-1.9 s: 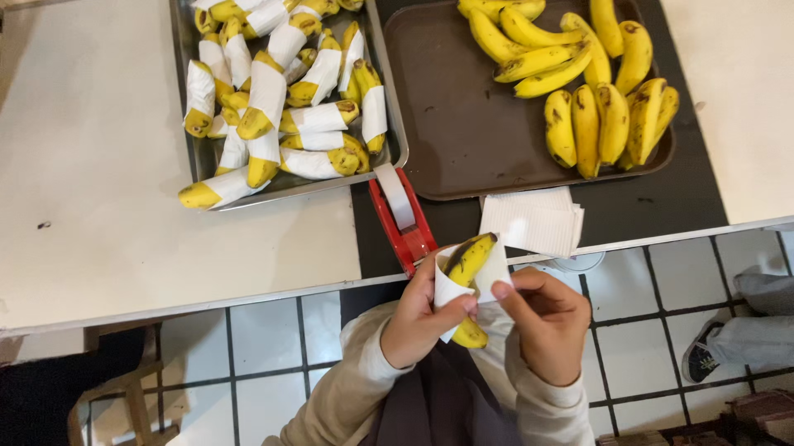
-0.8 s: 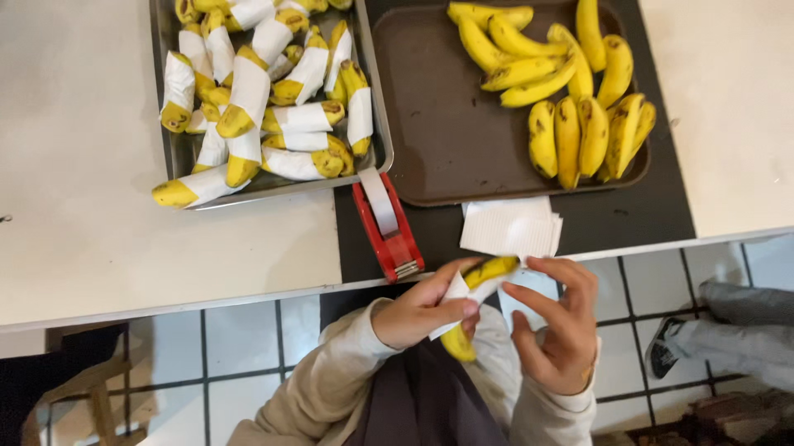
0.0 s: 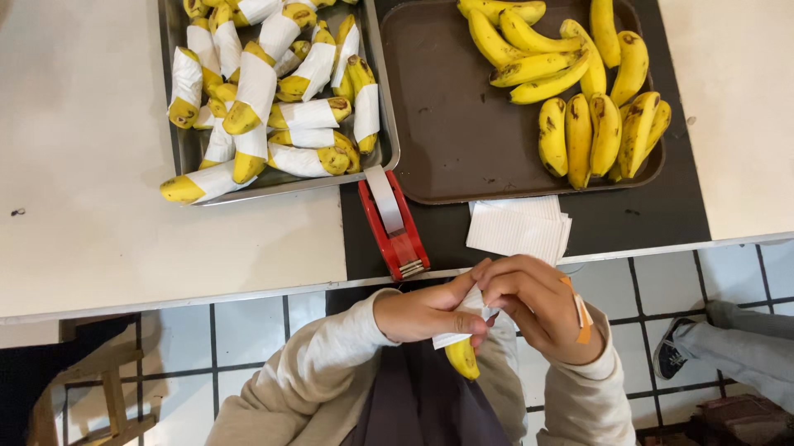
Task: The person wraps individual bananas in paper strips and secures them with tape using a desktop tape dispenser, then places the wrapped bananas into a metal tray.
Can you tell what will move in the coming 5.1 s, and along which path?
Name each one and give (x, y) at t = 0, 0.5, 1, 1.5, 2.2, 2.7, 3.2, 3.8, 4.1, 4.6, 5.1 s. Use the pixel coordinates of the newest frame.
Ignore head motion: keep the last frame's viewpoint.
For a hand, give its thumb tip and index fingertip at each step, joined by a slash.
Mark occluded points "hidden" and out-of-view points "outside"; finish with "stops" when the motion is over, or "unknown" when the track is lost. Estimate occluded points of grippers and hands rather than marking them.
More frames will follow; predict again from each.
banana with a dark patch: (469, 322) (467, 303) (452, 296) (444, 298) (449, 308) (438, 310) (397, 293) (372, 291) (372, 287) (346, 276) (364, 266)
white paper strip: (466, 312) (465, 298) (449, 293) (441, 295) (444, 305) (430, 312) (394, 296) (370, 296) (367, 294) (342, 280) (362, 268)
left hand: (490, 326)/(506, 290) (480, 320)/(466, 239) (455, 309)/(470, 259) (449, 305)/(469, 263) (454, 320)/(474, 281) (453, 320)/(463, 291) (397, 296)/(412, 270) (365, 294)/(382, 268) (360, 291)/(374, 266) (333, 275)/(346, 249) (347, 266)/(375, 246)
right hand: (493, 299)/(487, 301) (469, 294)/(464, 274) (458, 282)/(470, 262) (469, 307)/(471, 301) (453, 300)/(461, 283) (436, 299)/(444, 295) (416, 270)/(413, 251) (421, 264)/(408, 249) (417, 253)/(412, 266) (414, 283)/(413, 290) (415, 283)/(412, 291)

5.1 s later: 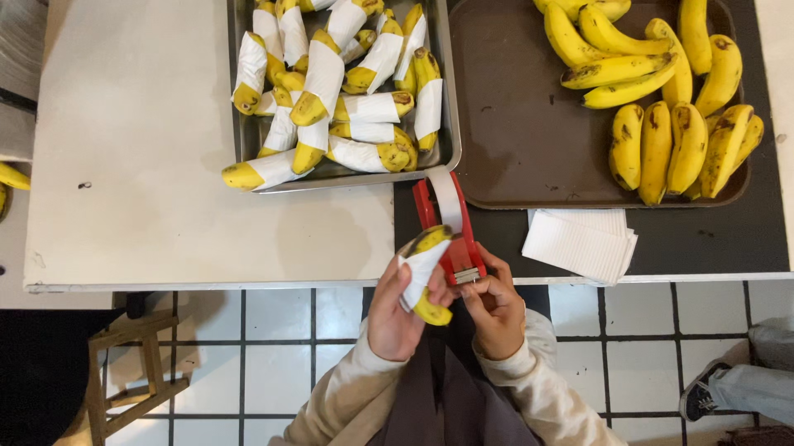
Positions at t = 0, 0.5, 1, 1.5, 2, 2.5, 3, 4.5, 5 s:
banana with a dark patch: (423, 269) (454, 284) (500, 296) (521, 302) (522, 304) (497, 304) (467, 337) (398, 16) (398, 16)
white paper strip: (421, 270) (449, 287) (485, 300) (499, 303) (501, 303) (474, 305) (461, 333) outside outside
left hand: (407, 268)/(434, 249) (437, 290)/(459, 250) (480, 305)/(491, 261) (505, 322)/(514, 271) (502, 331)/(515, 273) (480, 331)/(489, 278) (452, 292)/(481, 298) (374, 236)/(367, 217) (373, 235)/(367, 218)
right hand: (466, 288)/(462, 295) (527, 319)/(518, 310) (500, 343)/(602, 305) (519, 331)/(629, 289) (514, 320)/(605, 273) (489, 319)/(551, 278) (474, 353)/(488, 282) (588, 258)/(631, 249) (628, 246)/(634, 252)

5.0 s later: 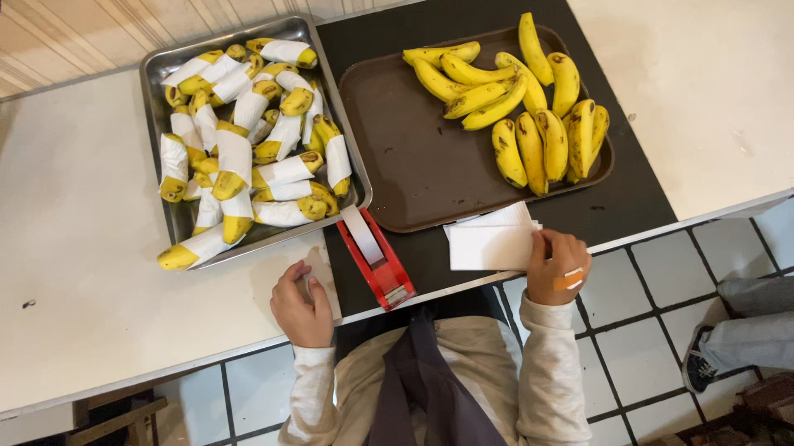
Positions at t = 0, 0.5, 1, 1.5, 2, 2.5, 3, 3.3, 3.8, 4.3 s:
yellow banana with a bruised tip: (553, 145) (553, 145) (553, 145) (553, 145) (553, 145) (554, 134) (424, 273) (408, 272) (401, 265) (344, 289)
white paper strip: (489, 248) (486, 245) (479, 232) (526, 231) (437, 278) (442, 291) (406, 282) (400, 288) (392, 292) (358, 297)
left hand: (311, 279)/(302, 265) (315, 279)/(306, 265) (314, 278)/(308, 265) (425, 346)/(423, 306) (410, 300)/(417, 275) (412, 304)/(427, 275) (383, 281)/(403, 256) (377, 283)/(405, 264) (370, 310)/(398, 257) (343, 312)/(349, 260)
right hand: (537, 232)/(542, 236) (485, 242)/(496, 235) (489, 213)/(485, 214) (536, 245)/(528, 244) (526, 176)/(538, 169) (544, 157)/(562, 149) (435, 303)/(443, 257) (418, 287)/(427, 265) (421, 295)/(430, 253) (376, 312)/(367, 289)

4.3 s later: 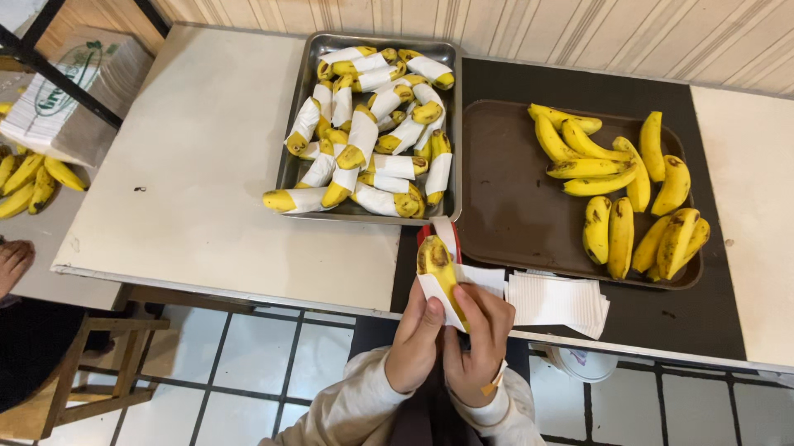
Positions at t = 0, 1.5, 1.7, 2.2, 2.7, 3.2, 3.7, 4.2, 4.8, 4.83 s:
yellow banana with a bruised tip: (442, 281) (412, 284) (410, 289) (407, 289) (411, 300) (412, 297) (403, 286) (396, 279) (407, 300) (408, 299)
white paper strip: (442, 295) (410, 288) (408, 293) (408, 299) (409, 298) (408, 297) (398, 288) (394, 288) (408, 313) (409, 314)
left hand: (433, 301)/(446, 260) (417, 292)/(422, 271) (419, 296)/(427, 285) (430, 310)/(423, 294) (412, 309)/(419, 273) (419, 311)/(418, 280) (397, 296)/(409, 278) (392, 287)/(397, 272) (405, 308)/(407, 281) (407, 309)/(408, 281)
right hand: (454, 315)/(460, 290) (435, 315)/(430, 302) (434, 320)/(430, 310) (416, 331)/(412, 329) (424, 326)/(449, 296) (432, 326)/(432, 324) (409, 318)/(406, 310) (401, 328)/(393, 316) (456, 303)/(453, 294) (457, 301)/(453, 296)

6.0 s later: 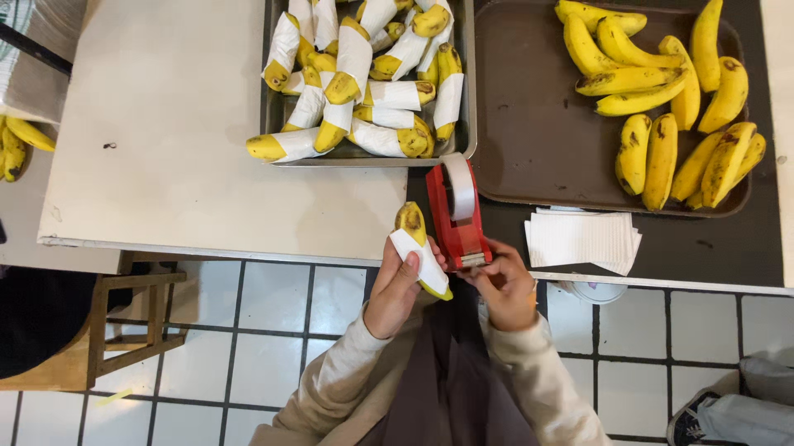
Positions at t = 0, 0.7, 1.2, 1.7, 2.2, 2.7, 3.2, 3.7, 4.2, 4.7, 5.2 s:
yellow banana with a bruised tip: (419, 251) (438, 258) (437, 247) (443, 240) (436, 232) (444, 242) (446, 228) (460, 187) (408, 13) (384, 23) (384, 23)
white paper strip: (419, 260) (438, 267) (433, 255) (440, 252) (433, 240) (439, 246) (442, 239) (460, 195) (409, 11) (386, 23) (386, 23)
left hand: (412, 252)/(421, 235) (433, 271)/(442, 243) (436, 267)/(431, 219) (447, 264)/(438, 215) (436, 254)/(435, 209) (446, 260)/(450, 228) (444, 250)/(457, 215) (401, 216)/(382, 187) stops
right hand: (469, 274)/(481, 279) (464, 290)/(458, 287) (458, 265)/(524, 207) (462, 255)/(509, 194) (453, 247)/(482, 213) (459, 256)/(473, 263) (442, 293)/(481, 216) (447, 215)/(460, 158) (391, 42)/outside (584, 187)/(634, 173) (574, 218)/(625, 210)

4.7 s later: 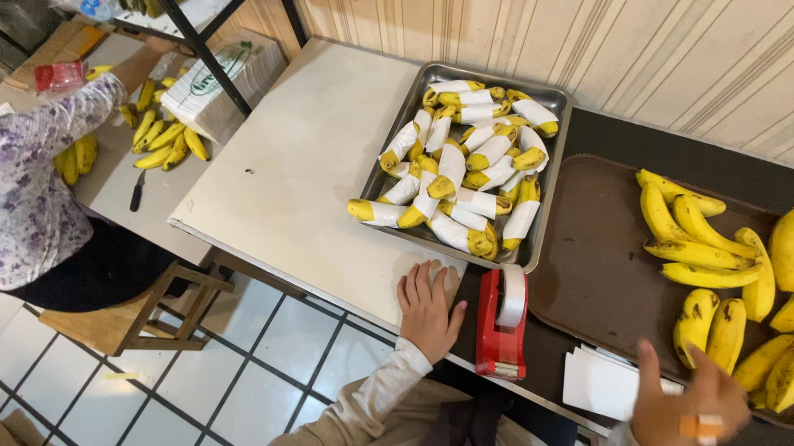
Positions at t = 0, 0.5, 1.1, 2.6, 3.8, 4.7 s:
short spotted banana: (693, 326) (693, 326) (693, 326) (693, 326) (572, 411) (549, 411)
white paper strip: hidden (598, 380) (605, 378) (557, 445) (546, 418) (544, 436)
left hand: (463, 301)/(445, 271) (462, 301)/(446, 272) (459, 304)/(446, 273) (556, 442)/(558, 439) (544, 399)/(537, 408) (551, 428)/(561, 419)
right hand: (643, 342)/(699, 347) (626, 371)/(686, 384) (642, 379)/(656, 398) (576, 438)/(573, 430) (555, 430)/(591, 413) (578, 413)/(597, 372)

